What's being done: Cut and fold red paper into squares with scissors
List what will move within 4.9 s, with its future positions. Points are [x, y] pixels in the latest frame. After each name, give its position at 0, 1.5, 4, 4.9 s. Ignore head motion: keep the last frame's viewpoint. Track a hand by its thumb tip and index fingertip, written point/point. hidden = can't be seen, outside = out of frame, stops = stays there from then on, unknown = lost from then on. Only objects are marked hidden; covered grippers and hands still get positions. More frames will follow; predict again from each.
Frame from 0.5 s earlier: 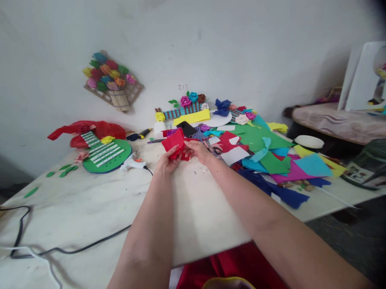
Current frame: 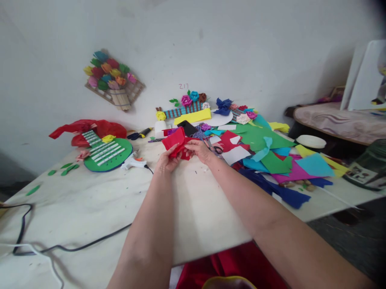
red crepe paper strip: [176, 142] [177, 141] [188, 140] [196, 133]
left hand: [175, 148]/[176, 142] [177, 149]/[177, 141] [171, 142]/[173, 149] [177, 147]/[177, 145]
right hand: [185, 146]/[186, 147] [185, 144]/[187, 143] [195, 138]/[197, 142] [202, 135]/[205, 136]

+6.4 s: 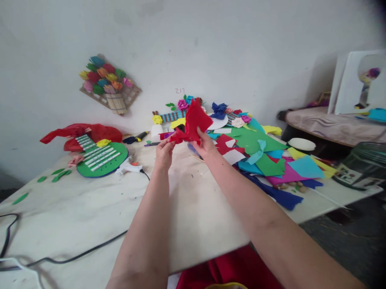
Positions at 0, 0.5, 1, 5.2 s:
red crepe paper strip: [194, 125] [202, 124] [191, 131] [182, 155]
left hand: [174, 143]/[173, 143] [175, 145]/[174, 147] [176, 145]/[175, 145] [169, 157]/[169, 154]
right hand: [197, 127]/[195, 126] [204, 124]/[201, 123] [195, 134]/[192, 132] [186, 149]/[188, 149]

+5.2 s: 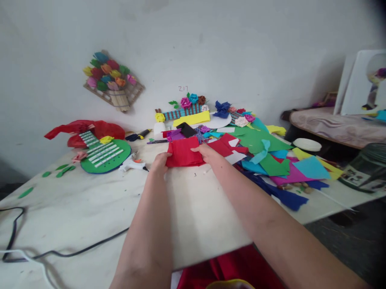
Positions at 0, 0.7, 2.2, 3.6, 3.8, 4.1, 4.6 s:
right hand: [189, 147]/[190, 147] [195, 141]/[193, 137] [183, 149]/[183, 147] [184, 154]/[186, 151] [184, 154]/[185, 151] [182, 154]/[184, 152] [186, 155]/[189, 155]

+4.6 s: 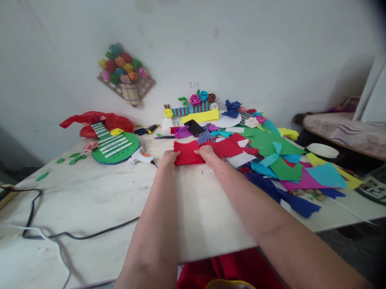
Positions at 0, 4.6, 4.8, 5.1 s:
red crepe paper strip: [191, 153] [211, 150] stops
right hand: [194, 152]/[197, 152] [184, 156]/[184, 147] [181, 160]/[180, 152] [186, 158]/[187, 152]

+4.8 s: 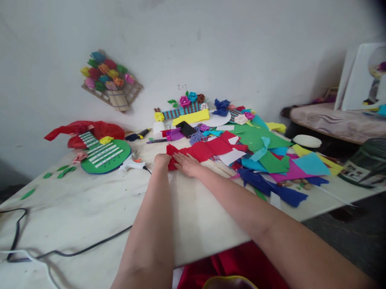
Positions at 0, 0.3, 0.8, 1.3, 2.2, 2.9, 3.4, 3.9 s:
right hand: [174, 163]/[173, 155] [179, 161]/[180, 155] stops

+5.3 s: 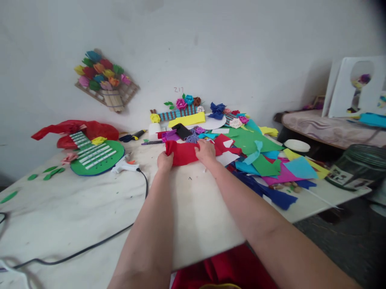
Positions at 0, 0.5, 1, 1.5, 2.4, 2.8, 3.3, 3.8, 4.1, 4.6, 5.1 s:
red crepe paper strip: [186, 153] [189, 152] [188, 152] [188, 150] [182, 149] [182, 149] [181, 149] [180, 149] [177, 148] [177, 149] [174, 147]
black-handled scissors: hidden hidden hidden hidden [202, 153] [202, 153] [207, 148] [206, 139] [198, 138] [198, 140] [193, 144]
right hand: [196, 147]/[197, 142] [212, 150]/[214, 148] [201, 149]/[209, 147] [212, 142]/[212, 144] [207, 150]/[212, 149] [205, 151]/[208, 148] [210, 147]/[213, 145] [204, 139]/[204, 139] [196, 139]/[197, 137] [195, 144]/[199, 142] [188, 144]/[189, 149]

